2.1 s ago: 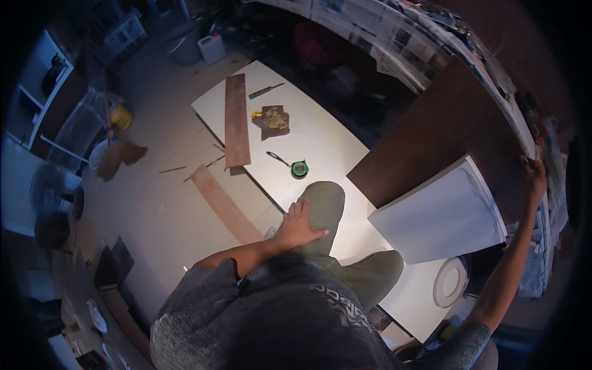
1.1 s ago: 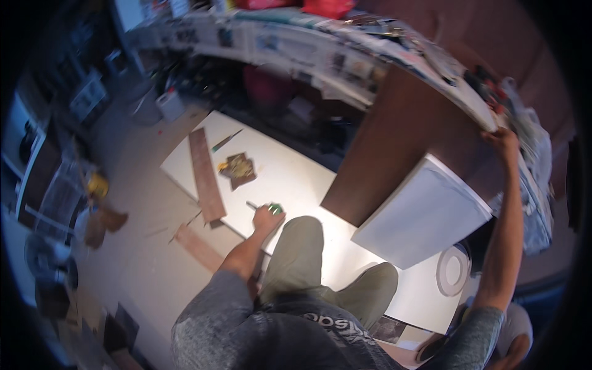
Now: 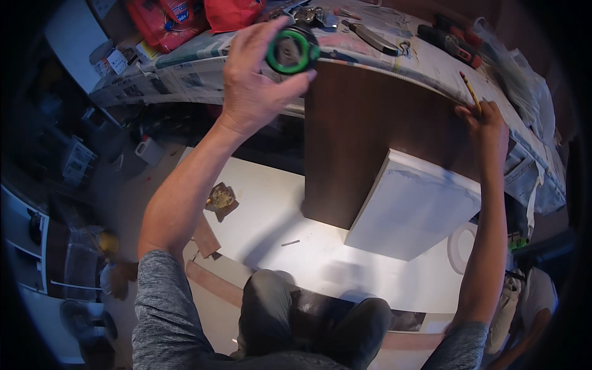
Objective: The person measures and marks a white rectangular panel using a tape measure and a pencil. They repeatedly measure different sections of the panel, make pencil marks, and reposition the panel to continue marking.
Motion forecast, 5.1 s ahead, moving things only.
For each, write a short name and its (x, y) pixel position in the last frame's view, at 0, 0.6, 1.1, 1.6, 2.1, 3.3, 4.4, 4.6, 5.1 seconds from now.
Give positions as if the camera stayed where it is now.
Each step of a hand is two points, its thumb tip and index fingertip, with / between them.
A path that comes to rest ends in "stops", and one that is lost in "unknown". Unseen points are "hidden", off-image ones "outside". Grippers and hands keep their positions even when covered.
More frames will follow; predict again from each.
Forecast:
green tape measure: (292, 51) (221, 41) (220, 39) (221, 40) (223, 41) (216, 36) stops
yellow pencil: (472, 92) (456, 108) (451, 119) (326, 63) (251, 49) (250, 30) stops
left hand: (299, 68)/(281, 18) (227, 52)/(209, 38) (241, 68)/(215, 45) (243, 78)/(224, 46) (235, 71)/(229, 48) outside outside unknown
right hand: (460, 108)/(472, 111) (454, 122)/(466, 125) (455, 131)/(464, 135) (335, 73)/(338, 70) (260, 55)/(258, 53) unknown

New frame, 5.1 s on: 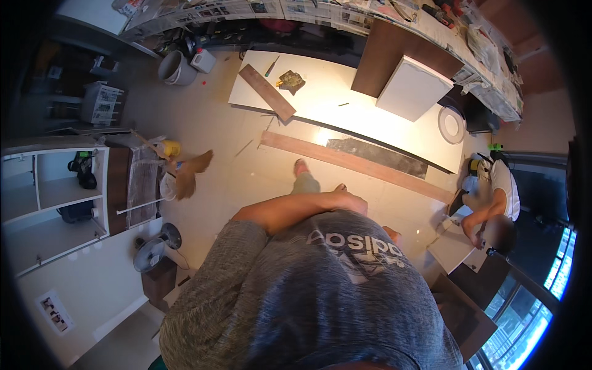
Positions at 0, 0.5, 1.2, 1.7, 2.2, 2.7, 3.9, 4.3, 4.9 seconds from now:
large dark brown wooden panel: (390, 57) (390, 57) (390, 57) (390, 57) (390, 57) (390, 57) (397, 54) (394, 55) (403, 63)
thick white rectangular panel: (413, 89) (413, 89) (413, 89) (413, 89) (413, 89) (413, 89) (414, 89) (411, 92) (408, 101)
left hand: (359, 222)/(356, 219) (322, 208)/(322, 208) (310, 210)/(314, 208) (331, 203)/(332, 201) (311, 160)/(308, 164) (302, 166)/(296, 167) (396, 42)/(400, 31) stops
right hand: (370, 235)/(373, 235) (321, 222)/(325, 218) (305, 218)/(307, 215) (335, 218)/(333, 217) (397, 225)/(397, 228) (384, 216)/(385, 216) (428, 88)/(431, 74) (429, 86)/(428, 75) (425, 96)/(424, 90)

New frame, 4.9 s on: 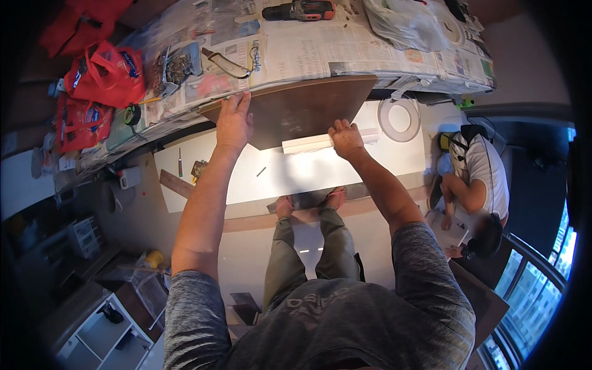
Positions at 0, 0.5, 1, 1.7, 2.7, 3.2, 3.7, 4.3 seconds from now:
large dark brown wooden panel: (289, 111) (299, 127) (300, 156) (302, 162) (253, 154) (221, 150) (212, 148) (212, 148)
thick white rectangular panel: (324, 143) (328, 166) (325, 182) (325, 185) (332, 166) (333, 167) (335, 164) (332, 149)
left hand: (249, 116)/(249, 92) (270, 133)/(263, 112) (290, 171)/(290, 161) (288, 174)/(292, 167) (239, 166)/(233, 159) (204, 161)/(202, 151) (187, 158)/(185, 148) (196, 159)/(189, 149)
right hand: (338, 141)/(333, 131) (337, 172)/(336, 166) (335, 181)/(333, 174) (337, 180)/(332, 169) (340, 182)/(337, 173) (342, 179)/(338, 173) (345, 174)/(341, 168) (346, 152)/(341, 144)

